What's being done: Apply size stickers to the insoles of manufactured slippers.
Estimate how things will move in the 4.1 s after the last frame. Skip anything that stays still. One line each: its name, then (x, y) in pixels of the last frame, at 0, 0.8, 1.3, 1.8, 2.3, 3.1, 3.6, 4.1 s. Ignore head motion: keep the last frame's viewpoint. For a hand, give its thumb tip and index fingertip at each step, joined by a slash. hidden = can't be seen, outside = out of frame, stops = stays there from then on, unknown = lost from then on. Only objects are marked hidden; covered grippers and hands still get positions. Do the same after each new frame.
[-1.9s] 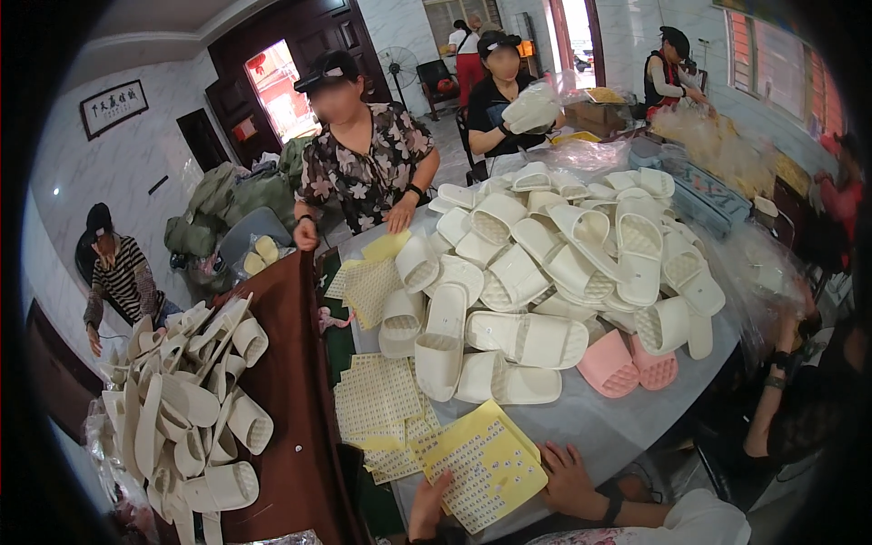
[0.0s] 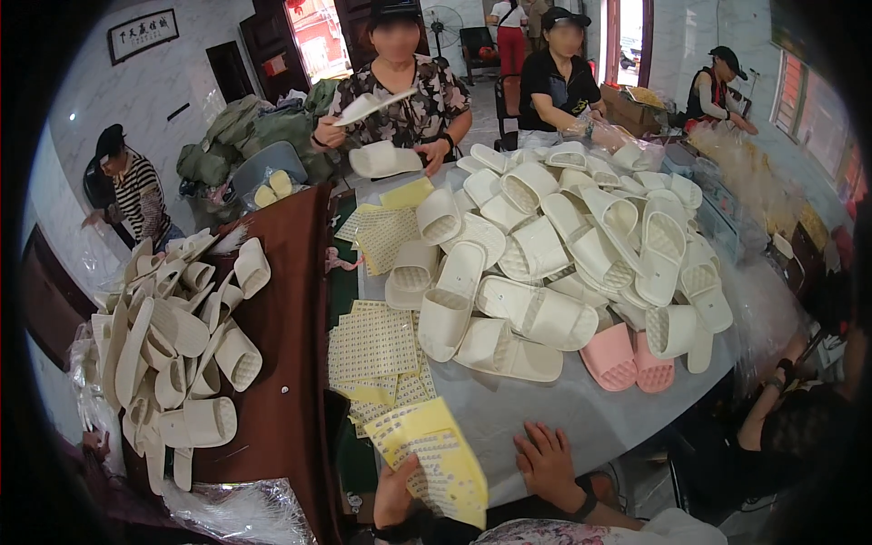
yellow size sticker sheets: (433, 461) (438, 459) (452, 457) (463, 439) (471, 446) (481, 446) (483, 445) (444, 439)
left hand: (414, 459)/(418, 447) (407, 458)/(410, 455) (417, 462)/(422, 461) (427, 454)/(427, 447) (432, 464)/(435, 457) (445, 454)/(445, 451) (451, 457)/(453, 453) (414, 457)/(418, 451)

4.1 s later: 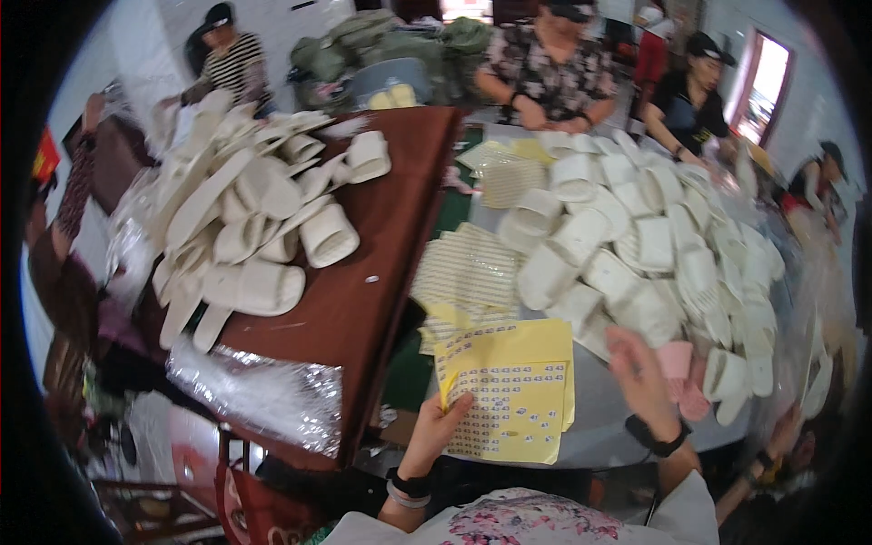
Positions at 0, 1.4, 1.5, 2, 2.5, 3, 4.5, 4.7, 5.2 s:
yellow size sticker sheets: (507, 390) (409, 411) (407, 405) (450, 391) (474, 381) (590, 365) (487, 351) (459, 351) (484, 355)
white slipper: (319, 226) (491, 198) (520, 208) (619, 406) (613, 436) (638, 451) (613, 425) (596, 452) (548, 450)
white slipper: hidden (461, 281) (529, 317) (594, 379) (549, 463) stops
left hand: (471, 398)/(474, 394) (382, 440)/(382, 424) (381, 434)/(380, 417) (414, 413)/(413, 397) (461, 392)/(468, 376) (585, 380)/(599, 378) (468, 377)/(476, 362) (441, 380)/(448, 365) (459, 379)/(459, 364)
right hand: (613, 361)/(614, 335) (557, 187)/(549, 189) (598, 200)/(589, 205) (664, 394)/(658, 395) (630, 462)/(628, 453) (659, 467)/(661, 439) (645, 393)/(645, 379) (619, 440)/(651, 420) (565, 435)/(571, 418)

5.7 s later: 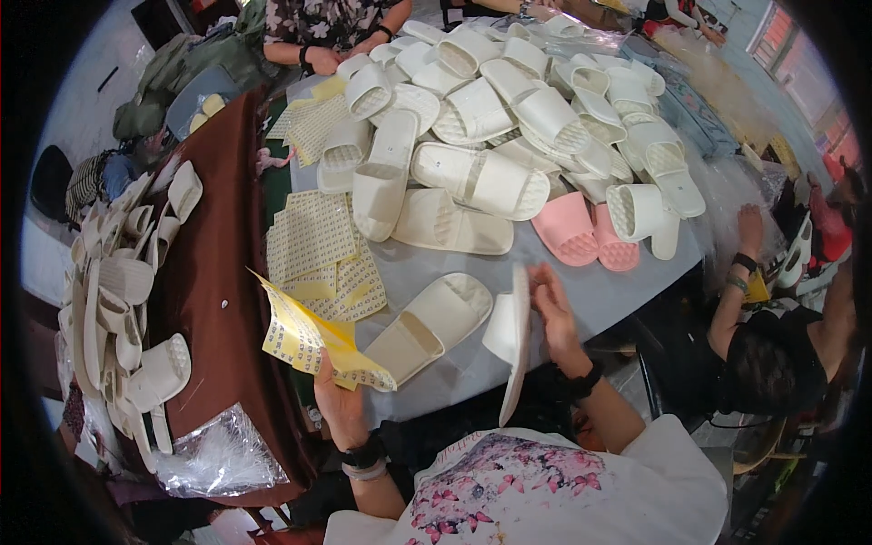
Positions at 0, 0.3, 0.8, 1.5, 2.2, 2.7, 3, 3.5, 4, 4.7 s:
yellow size sticker sheets: (316, 341) (359, 315) (396, 335) (419, 316) (405, 326) (384, 337) (473, 344) (448, 338) (407, 331) (428, 338)
white slipper: (512, 341) (524, 352) (485, 310) (478, 300) (473, 307) (483, 302) (477, 248) (477, 237) (487, 293) (496, 291)
left hand: (324, 354)/(327, 335) (340, 344)/(338, 329) (376, 366)/(377, 351) (407, 335)/(408, 318) (388, 350)/(385, 330) (354, 370)/(356, 358) (438, 364)/(439, 356) (417, 360)/(421, 354) (377, 359)/(377, 351) (397, 362)/(401, 356)
right hand: (544, 289)/(530, 273) (531, 347)/(563, 302) (499, 267)/(500, 250) (491, 358)/(483, 344) (492, 350)/(492, 345) (501, 344)/(502, 335) (514, 347)/(501, 331) (500, 353)/(497, 322) (505, 349)/(503, 338) (510, 342)/(514, 335)

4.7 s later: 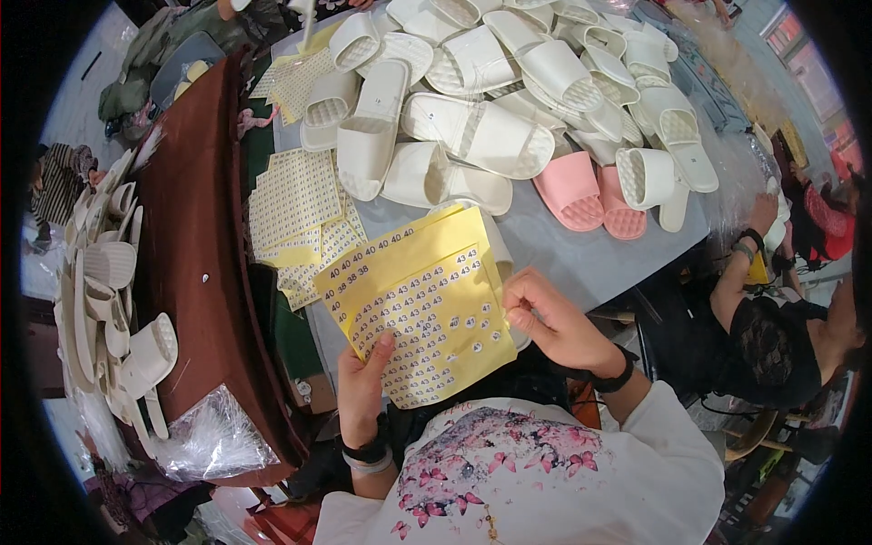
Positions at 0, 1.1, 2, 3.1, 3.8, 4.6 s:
yellow size sticker sheets: (420, 308) (405, 318) (383, 306) (308, 353) (384, 271) (323, 256)
white slipper: (501, 259) (501, 259) (501, 259) (477, 272) (478, 277) (490, 247)
left hand: (386, 335)/(391, 327) (375, 352)/(380, 342) (353, 343)/(359, 321) (297, 363)/(304, 343) (388, 301)/(399, 275) (342, 299)/(346, 272)
right hand: (509, 316)/(514, 309) (460, 316)/(465, 309) (469, 375)/(464, 368) (497, 310)/(498, 304) (518, 313)/(515, 298) (462, 281)/(470, 280)

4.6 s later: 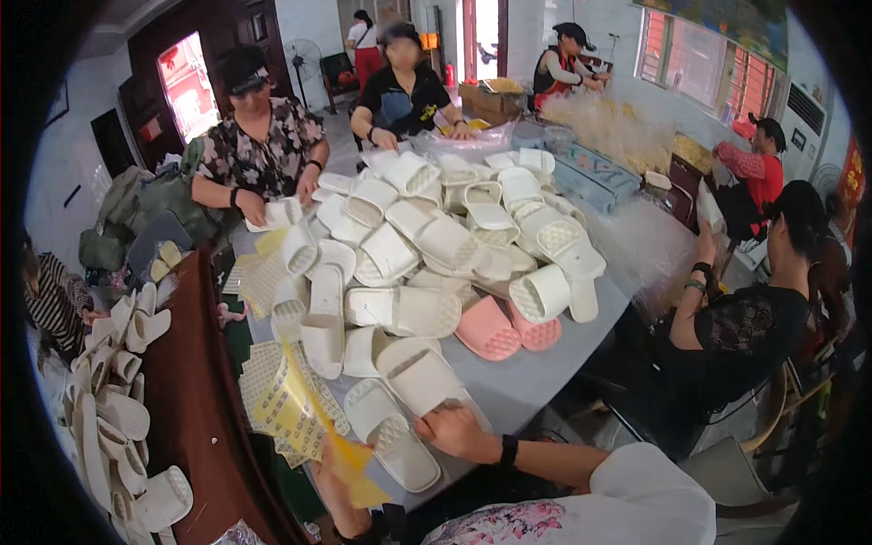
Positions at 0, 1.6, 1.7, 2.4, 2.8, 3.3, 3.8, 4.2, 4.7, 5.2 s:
yellow size sticker sheets: (307, 416) (388, 410) (386, 411) (428, 383) (423, 382) (424, 380) (475, 340) (510, 326) (541, 309) (422, 392)
white slipper: (431, 388) (512, 195) stops
white slipper: (161, 500) (161, 500) (161, 500) (161, 500) (165, 498) (137, 429) (153, 408) (388, 419) (439, 399) (455, 466)
white slipper: outside outside outside outside outside (195, 490) (236, 428) (317, 434) (392, 430) (413, 477)
left hand: (326, 444)/(326, 426) (355, 439)/(359, 433) (356, 439)/(360, 433) (294, 535)/(273, 509) (173, 499)/(156, 503) (152, 434)/(144, 427) (132, 418)/(141, 403) (382, 419)/(390, 409) (441, 459)/(441, 444) (393, 443)/(379, 429)
right hand: (419, 420)/(427, 418) (430, 367)/(413, 368) (425, 371)/(412, 371) (460, 369)/(444, 359) (460, 371)/(444, 364) (460, 371)/(446, 362) (510, 341)/(498, 332) (534, 334)/(527, 314) (555, 340)/(537, 337) (460, 403)/(443, 397)

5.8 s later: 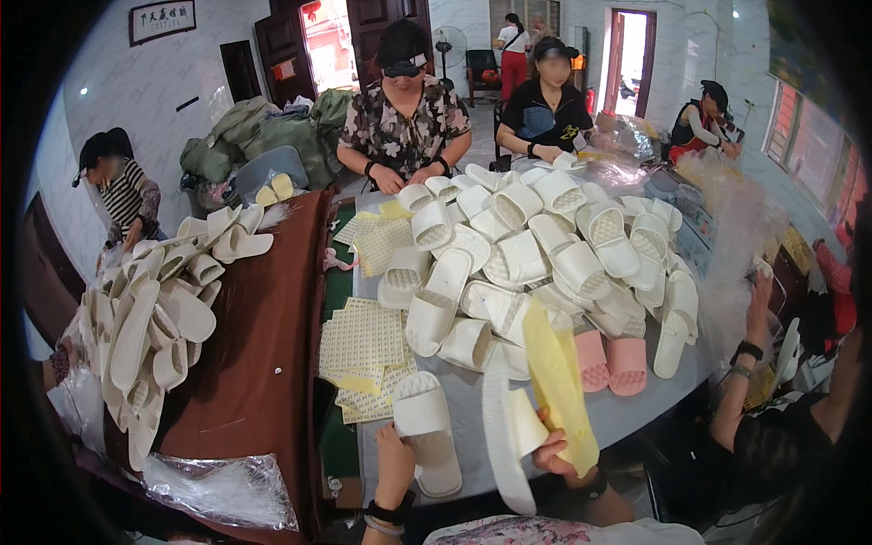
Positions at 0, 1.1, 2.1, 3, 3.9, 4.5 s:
yellow size sticker sheets: (559, 381) (565, 413) (491, 427) (353, 436) (408, 437) (442, 449)
white slipper: (510, 429) (511, 409) (511, 409) (511, 409) (500, 404) (500, 390)
left hand: (405, 437)/(396, 425) (470, 472)/(467, 455) (416, 453)/(439, 439) (355, 460)/(366, 449) (395, 461)/(389, 450) (416, 470)/(422, 467)
right hand: (550, 419)/(550, 414) (589, 418)/(572, 410) (531, 423)/(521, 418) (536, 436)/(536, 428) (507, 449)/(511, 443) (506, 456)/(511, 447)

